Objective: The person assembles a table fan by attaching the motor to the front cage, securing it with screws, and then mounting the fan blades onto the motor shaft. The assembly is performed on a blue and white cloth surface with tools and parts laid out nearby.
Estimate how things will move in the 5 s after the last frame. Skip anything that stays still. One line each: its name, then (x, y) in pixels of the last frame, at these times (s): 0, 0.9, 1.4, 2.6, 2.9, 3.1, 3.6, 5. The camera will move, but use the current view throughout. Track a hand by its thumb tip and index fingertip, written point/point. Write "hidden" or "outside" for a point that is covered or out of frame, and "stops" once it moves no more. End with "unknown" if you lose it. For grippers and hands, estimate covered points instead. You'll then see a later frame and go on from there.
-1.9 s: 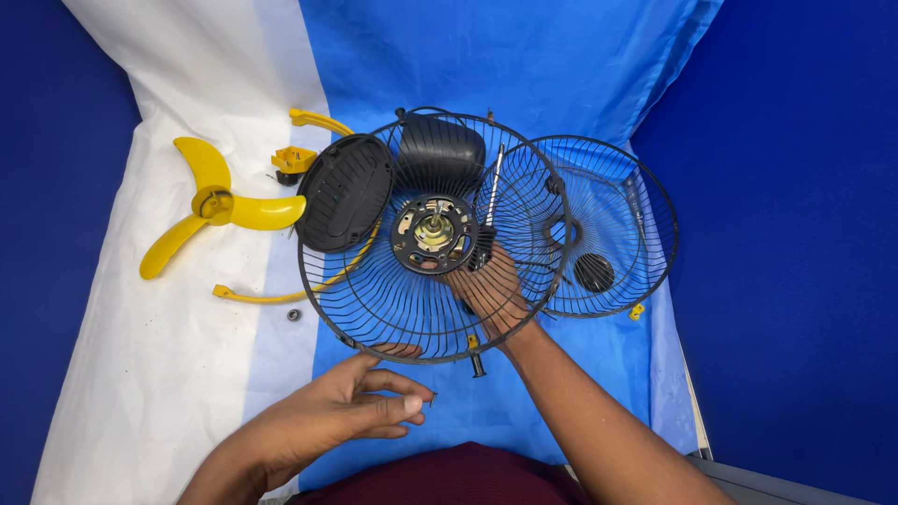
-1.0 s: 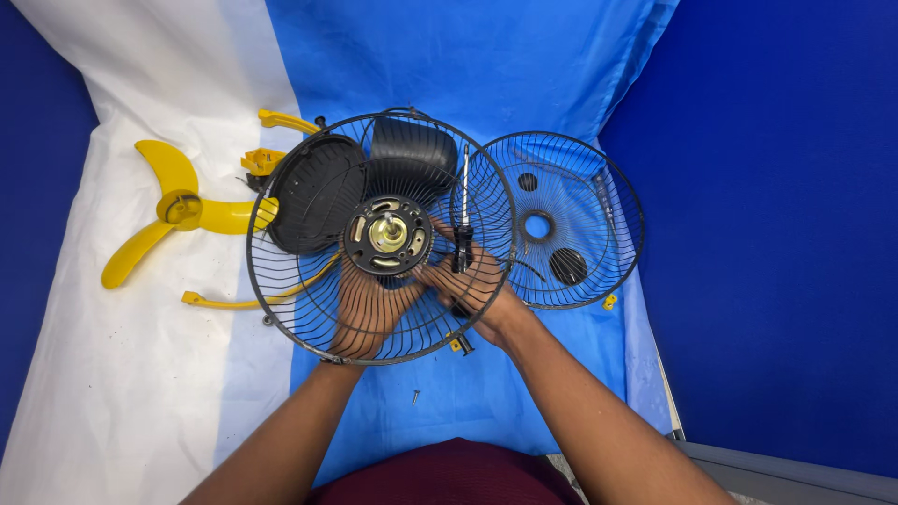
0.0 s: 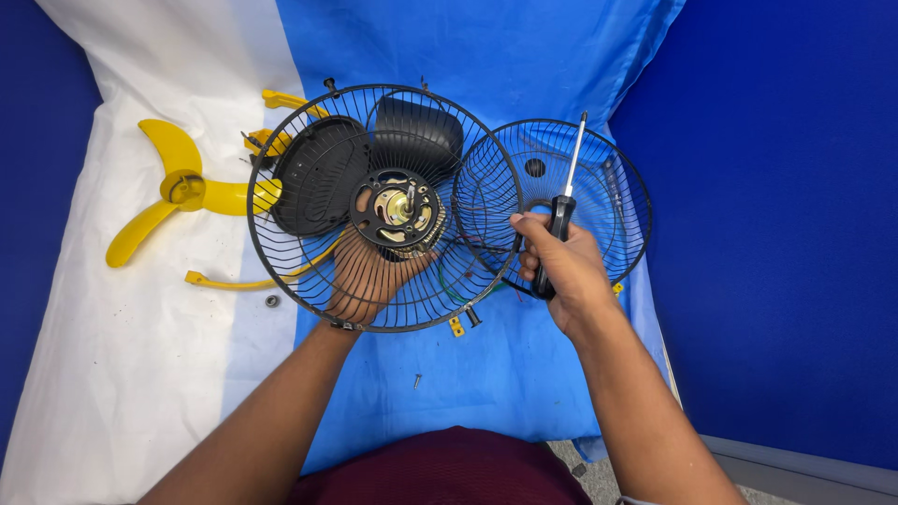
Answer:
black-handled screwdriver: (563, 208) (565, 204) (565, 201) (567, 203) (571, 213) (572, 220) (571, 229) (580, 206)
left hand: (441, 255)/(388, 194) (440, 261)/(410, 203) (436, 260)/(411, 204) (444, 264)/(414, 205) (443, 262)/(413, 205) (443, 264)/(414, 205) (443, 263)/(409, 201) (442, 266)/(412, 211)
right hand: (514, 219)/(523, 222) (514, 220)/(521, 221) (516, 215)/(520, 218) (517, 217)/(523, 225) (522, 225)/(537, 239) (522, 234)/(538, 247) (521, 243)/(534, 256) (534, 209)/(539, 233)

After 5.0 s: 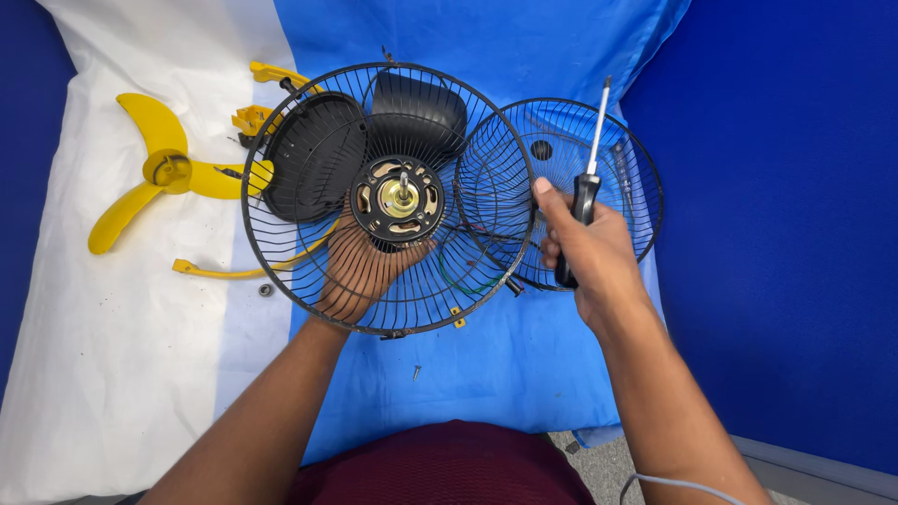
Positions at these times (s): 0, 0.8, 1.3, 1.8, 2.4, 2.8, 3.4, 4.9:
black-handled screwdriver: (586, 184) (587, 186) (577, 190) (576, 152) (554, 209) (553, 217) (554, 224) (569, 150)
left hand: (441, 246)/(411, 190) (439, 249)/(404, 191) (437, 248)/(400, 188) (437, 248)/(389, 177) (440, 245)/(391, 176) (440, 247)/(389, 179) (441, 246)/(392, 175) (440, 246)/(397, 180)
right hand: (539, 187)/(543, 212) (537, 192)/(539, 215) (528, 196)/(537, 221) (529, 158)/(537, 187) (510, 230)/(520, 243) (510, 237)/(519, 251) (512, 243)/(518, 257) (519, 161)/(524, 179)

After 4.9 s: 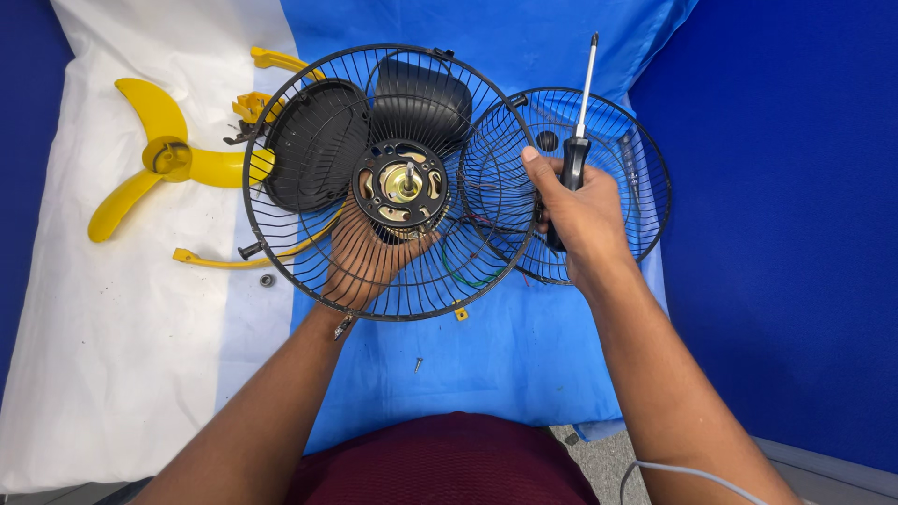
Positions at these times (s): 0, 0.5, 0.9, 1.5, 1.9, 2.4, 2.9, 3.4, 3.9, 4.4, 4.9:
right hand: (526, 155)/(530, 174) (526, 180)/(537, 182) (524, 169)/(533, 171) stops

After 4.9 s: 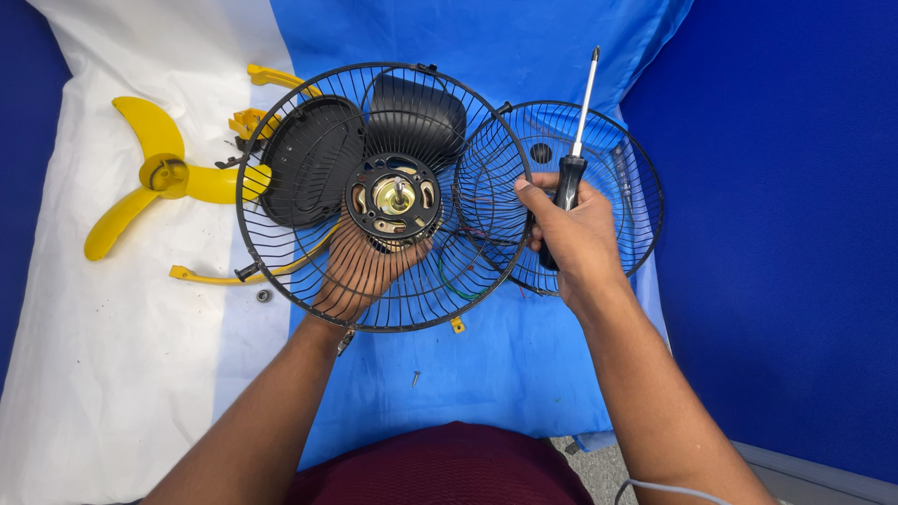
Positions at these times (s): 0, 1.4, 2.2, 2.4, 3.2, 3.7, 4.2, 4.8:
black-handled screwdriver: (572, 163) (625, 268) (592, 255) (589, 254) (577, 279) (555, 280) (608, 252) (591, 139)
right hand: (517, 183)/(526, 186) (605, 235)/(598, 230) (562, 258)/(555, 264) (565, 258)/(544, 248) (557, 278)/(543, 264) (532, 276)/(523, 286) (591, 243)/(570, 240) (554, 156)/(538, 151)

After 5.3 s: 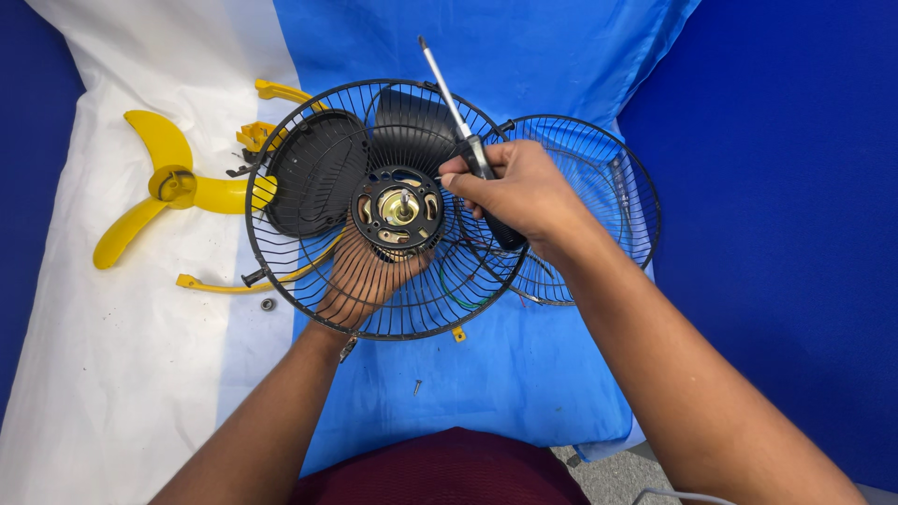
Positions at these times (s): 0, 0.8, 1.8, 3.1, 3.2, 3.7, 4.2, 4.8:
black-handled screwdriver: (473, 147) (448, 155) (447, 153) (446, 154) (447, 155) (454, 155) (480, 126) (491, 75)
small silver screw: (438, 178) (416, 183) (421, 187) (422, 186) stops
right hand: (446, 183)/(446, 181) (428, 186)/(442, 187) (429, 188)/(440, 189) (429, 190)/(446, 187) (428, 187)/(451, 187) (430, 189)/(459, 189) (501, 137)/(523, 91) (503, 27)/outside

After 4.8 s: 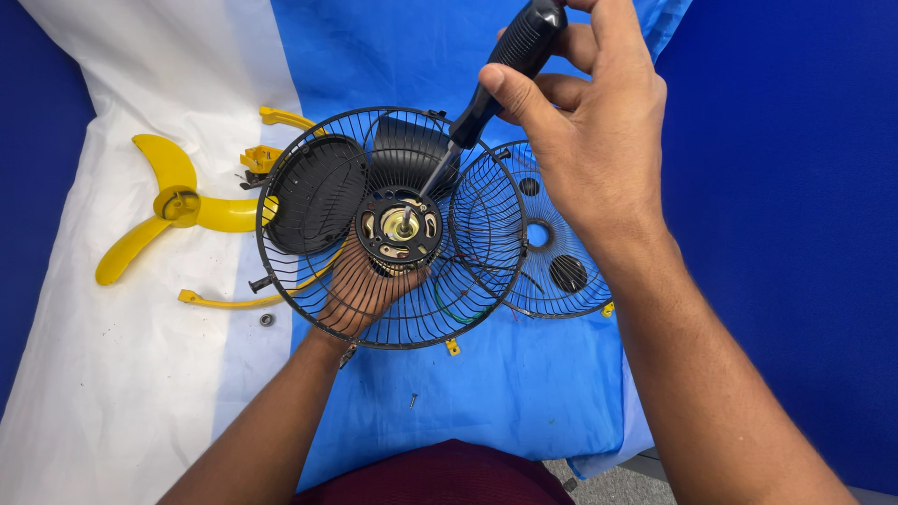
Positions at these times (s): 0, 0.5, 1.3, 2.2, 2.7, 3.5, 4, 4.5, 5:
black-handled screwdriver: (480, 108) (478, 113) (469, 127) (447, 153) (437, 158) (494, 176) (494, 179) (492, 178) (487, 173)
left hand: (437, 277)/(407, 212) (437, 275)/(408, 210) (440, 276)/(413, 212) (432, 277)/(399, 211) (429, 275)/(402, 212) (435, 277)/(402, 213) (435, 276)/(411, 211) (435, 269)/(430, 223) (436, 277)/(404, 209)
right hand: (489, 67)/outside (477, 83)/(520, 8) (464, 98)/(505, 27) (448, 124)/(456, 100) (485, 127)/(433, 116) (538, 178)/(523, 140) (535, 181)/(519, 144) (534, 176)/(513, 139) (524, 169)/(504, 135)

